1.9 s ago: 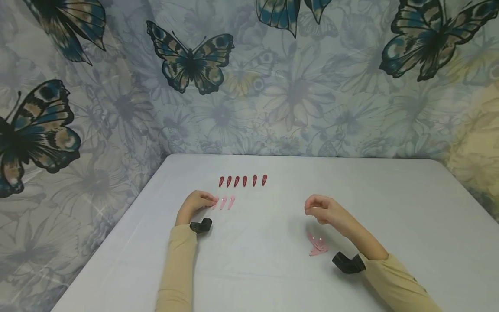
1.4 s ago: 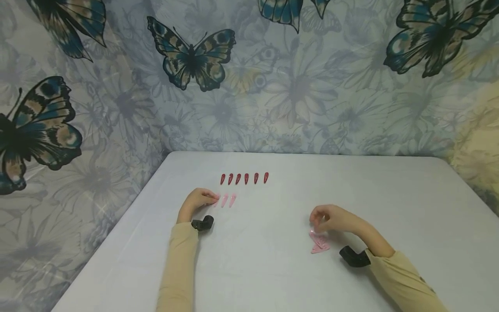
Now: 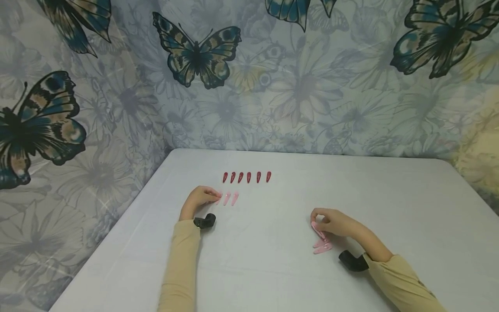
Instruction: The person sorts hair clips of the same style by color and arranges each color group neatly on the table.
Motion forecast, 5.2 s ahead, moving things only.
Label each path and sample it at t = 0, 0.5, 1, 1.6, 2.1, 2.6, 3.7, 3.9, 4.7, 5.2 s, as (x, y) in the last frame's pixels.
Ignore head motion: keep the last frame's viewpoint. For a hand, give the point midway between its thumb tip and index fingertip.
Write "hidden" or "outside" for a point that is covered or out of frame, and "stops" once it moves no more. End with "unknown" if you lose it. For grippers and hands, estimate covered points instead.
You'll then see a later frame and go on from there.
pink snap hair clip: (317, 230) (317, 227) (316, 227) (312, 220) (295, 210) (277, 200) (247, 195) stops
right hand: (320, 228) (320, 225) (322, 227) (318, 220) (301, 208) (283, 198) (254, 192) (251, 194) stops

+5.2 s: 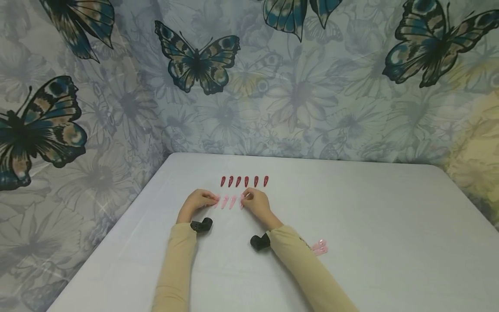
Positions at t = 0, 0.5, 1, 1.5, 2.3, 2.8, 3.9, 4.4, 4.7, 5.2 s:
right hand: (249, 201) (250, 201) (250, 200) (251, 197) (256, 189) (275, 185) (322, 213) (328, 229) (329, 241) (330, 245)

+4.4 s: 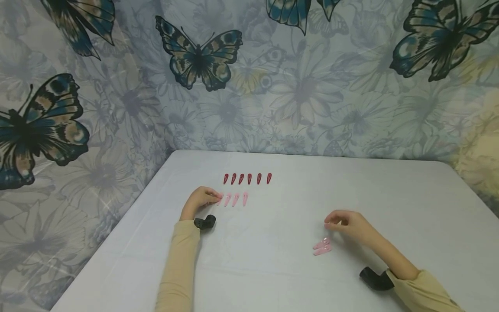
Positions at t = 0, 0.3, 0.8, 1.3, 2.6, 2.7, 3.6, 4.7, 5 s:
pink snap hair clip: (322, 244) (322, 244) (322, 244) (321, 243) (328, 229) (328, 229) (311, 208) (269, 196) (267, 198)
right hand: (332, 227) (333, 239) (334, 243) (337, 244) (330, 224) (330, 224) (315, 206) (276, 191) (274, 194)

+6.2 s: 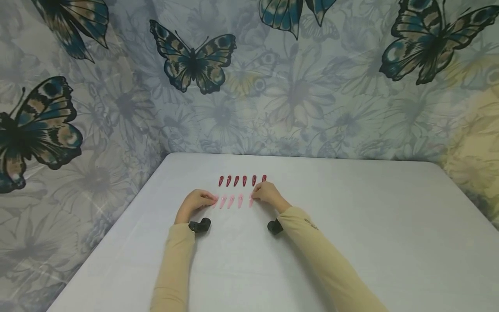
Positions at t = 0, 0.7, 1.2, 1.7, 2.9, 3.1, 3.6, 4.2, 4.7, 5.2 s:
right hand: (260, 197) (260, 198) (260, 198) (260, 198) (271, 188) (276, 185) (298, 196) (326, 219) (330, 241) (333, 251)

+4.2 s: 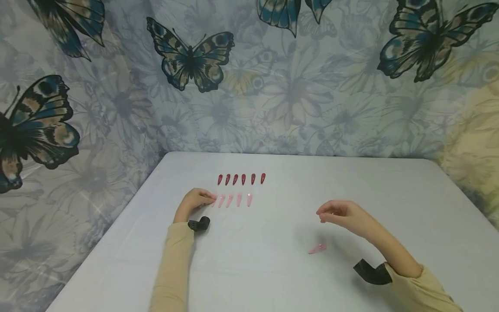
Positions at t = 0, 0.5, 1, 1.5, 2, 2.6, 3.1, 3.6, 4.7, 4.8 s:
pink snap hair clip: (317, 249) (317, 249) (319, 249) (319, 245) (312, 241) (312, 232) (306, 228) (296, 219) (269, 196) (268, 197)
right hand: (326, 216) (329, 239) (332, 249) (332, 247) (328, 242) (315, 229) (309, 225) (300, 217) (275, 194) (274, 194)

